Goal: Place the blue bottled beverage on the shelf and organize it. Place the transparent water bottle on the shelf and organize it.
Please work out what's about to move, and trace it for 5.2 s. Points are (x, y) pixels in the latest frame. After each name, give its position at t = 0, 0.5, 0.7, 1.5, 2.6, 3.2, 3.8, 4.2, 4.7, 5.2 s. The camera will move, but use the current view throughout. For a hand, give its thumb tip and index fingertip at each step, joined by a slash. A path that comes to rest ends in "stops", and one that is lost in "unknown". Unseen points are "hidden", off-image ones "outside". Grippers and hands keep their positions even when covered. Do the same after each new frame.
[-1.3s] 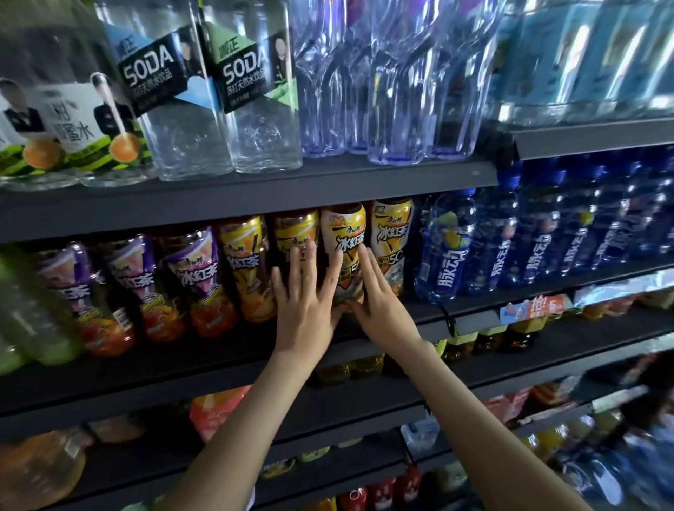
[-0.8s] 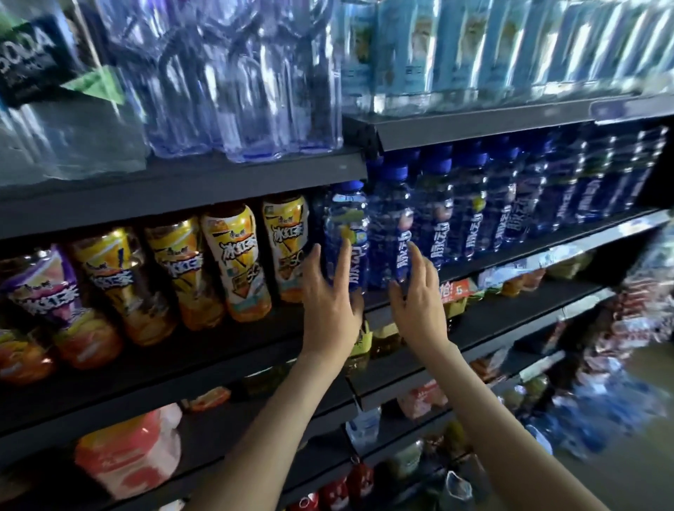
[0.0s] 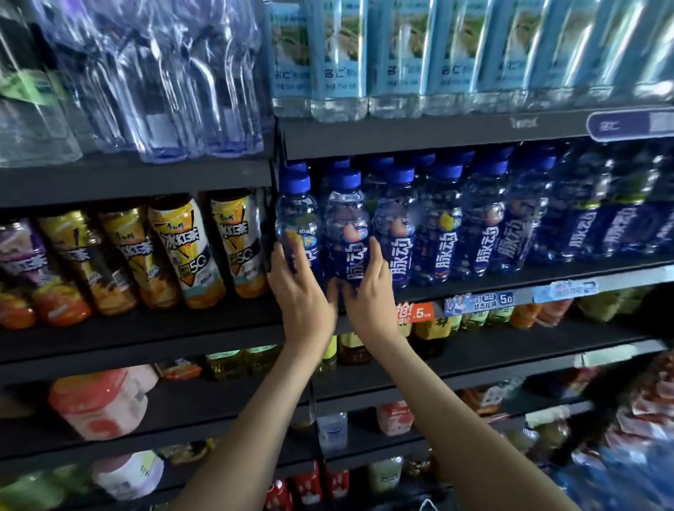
left hand: (332, 277)/(295, 236) (380, 282)/(396, 228) (382, 275)/(403, 222) (343, 361)/(342, 338) (415, 371)/(387, 339) (622, 280)/(602, 235) outside outside outside outside
right hand: (346, 276)/(375, 237) (432, 272)/(470, 237) (429, 270)/(462, 234) (417, 346)/(442, 315) (437, 361)/(451, 325) (634, 278)/(635, 259) outside outside outside outside

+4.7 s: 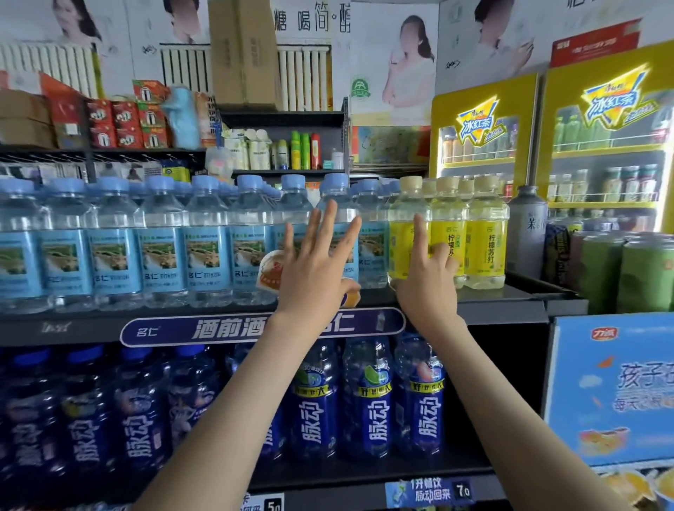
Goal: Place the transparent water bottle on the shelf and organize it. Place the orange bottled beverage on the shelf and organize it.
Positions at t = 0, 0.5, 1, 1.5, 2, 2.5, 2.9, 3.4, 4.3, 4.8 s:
left hand: (359, 278)/(357, 209) (323, 296)/(326, 247) (128, 471)/(129, 413) outside outside unknown
right hand: (400, 278)/(422, 212) (360, 283)/(381, 238) (167, 465)/(179, 417) outside outside outside outside outside outside outside

